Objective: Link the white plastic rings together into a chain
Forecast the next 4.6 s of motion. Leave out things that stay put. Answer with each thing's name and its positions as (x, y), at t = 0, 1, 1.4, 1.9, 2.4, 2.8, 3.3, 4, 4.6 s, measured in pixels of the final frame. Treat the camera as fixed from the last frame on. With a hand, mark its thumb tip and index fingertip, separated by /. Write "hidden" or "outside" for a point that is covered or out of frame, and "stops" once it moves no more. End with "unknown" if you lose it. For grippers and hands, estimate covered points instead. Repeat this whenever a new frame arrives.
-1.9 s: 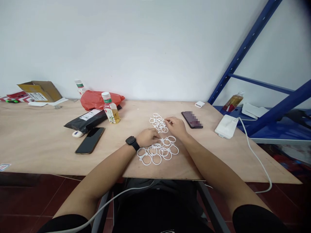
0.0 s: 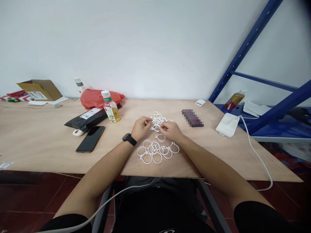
white plastic ring: hidden (148, 135) (148, 135) (148, 135) (148, 135) (150, 135) (155, 129) (157, 127) (158, 124)
left hand: (151, 123)/(152, 121) (155, 123)/(157, 123) (156, 123)/(156, 123) (158, 126)/(157, 126) (156, 127)/(157, 124) (152, 136)/(154, 135) (155, 127)/(156, 126) (157, 126)/(157, 126) (158, 136)/(159, 134)
right hand: (159, 127)/(161, 130) (157, 130)/(157, 130) (157, 132)/(155, 129) (159, 126)/(157, 126) (163, 122)/(161, 123) (163, 122)/(163, 123) (157, 127)/(155, 127) (158, 125)/(157, 126) (162, 123)/(159, 122)

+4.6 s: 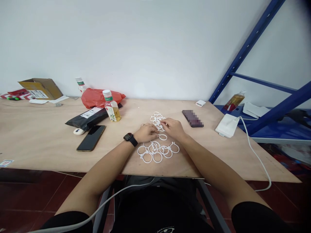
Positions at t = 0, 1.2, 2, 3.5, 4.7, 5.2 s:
white plastic ring: (147, 144) (147, 144) (147, 144) (147, 144) (154, 128) (158, 129)
white plastic ring: (156, 145) (156, 145) (154, 142) (157, 130) hidden hidden
white plastic ring: (163, 137) (158, 129) (160, 126) hidden hidden hidden
left hand: (159, 136)/(159, 134) (157, 128)/(157, 128) (152, 138)/(156, 137) (158, 126)/(157, 127) (152, 127)/(154, 128) (156, 128)/(157, 128)
right hand: (162, 123)/(159, 122) (158, 127)/(157, 128) (161, 125)/(160, 126) (158, 126)/(157, 127) (157, 129)/(155, 126) (158, 126)/(157, 127)

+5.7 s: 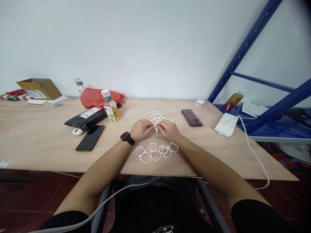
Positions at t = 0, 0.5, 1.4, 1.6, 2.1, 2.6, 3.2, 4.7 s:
white plastic ring: (156, 155) (156, 155) (154, 129) (155, 129) (156, 130) (159, 125) hidden hidden
white plastic ring: (152, 148) (152, 148) (152, 148) (152, 148) (152, 148) (150, 140) (155, 128) (156, 127)
left hand: (155, 127)/(154, 128) (154, 137)/(153, 137) (154, 127)/(155, 127) (155, 127)/(156, 127) (155, 127)/(156, 127) (147, 139)/(150, 137) (155, 126)/(154, 126) (156, 124)/(156, 125)
right hand: (157, 126)/(156, 127) (163, 121)/(162, 122) (158, 126)/(155, 125) (157, 126)/(157, 127) (158, 126)/(157, 128) (161, 124)/(159, 120) (158, 127)/(155, 124) (158, 125)/(155, 125)

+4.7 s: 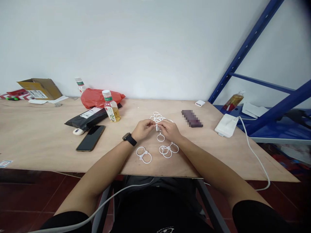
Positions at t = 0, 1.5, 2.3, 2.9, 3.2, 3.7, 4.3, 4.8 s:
white plastic ring: (167, 153) (167, 153) (167, 153) (166, 138) (159, 130) stops
white plastic ring: (164, 150) (158, 126) (159, 123) hidden hidden hidden hidden hidden
left hand: (157, 125)/(156, 126) (159, 130)/(159, 124) (158, 126)/(159, 122) (159, 137)/(161, 136) (158, 127)/(158, 126) (158, 126)/(157, 125) (158, 126)/(160, 126) (157, 126)/(157, 127)

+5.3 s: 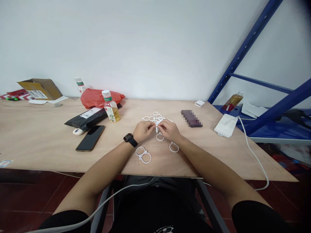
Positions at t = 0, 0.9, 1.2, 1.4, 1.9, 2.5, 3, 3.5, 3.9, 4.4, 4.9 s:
white plastic ring: (174, 148) (174, 148) (174, 146) (161, 134) (159, 130) (158, 129) (157, 128) (158, 127) (157, 127) (157, 129) (155, 129)
right hand: (158, 126)/(158, 128) (169, 144)/(178, 141) (167, 143)/(167, 141) (160, 128)/(160, 128) (158, 125)/(160, 123) (159, 125)/(158, 125) (159, 125)/(159, 126) (160, 125)/(159, 125) (160, 125)/(159, 126) (159, 126)/(158, 126) (157, 129)/(153, 127)

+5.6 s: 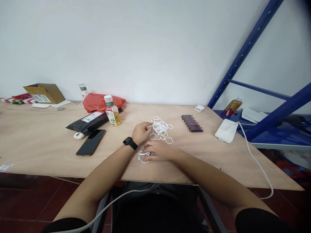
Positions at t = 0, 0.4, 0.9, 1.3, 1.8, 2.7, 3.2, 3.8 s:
white plastic ring: (144, 154) (154, 138) (158, 130) (158, 128) (157, 130) (157, 131) hidden hidden
white plastic ring: (144, 159) (153, 143) (159, 133) (159, 132) hidden hidden hidden hidden
left hand: (151, 128)/(153, 124) (154, 126)/(156, 126) (156, 130)/(156, 125) (155, 129)/(157, 126) (157, 129)/(158, 128) (157, 130)/(157, 131) (155, 130)/(157, 123) (158, 131)/(158, 131)
right hand: (146, 159)/(143, 154) (153, 138)/(155, 141) (159, 130)/(159, 132) (162, 128)/(160, 125) (158, 130)/(156, 130) (159, 130)/(157, 131) (162, 129)/(158, 120) (158, 131)/(155, 127)

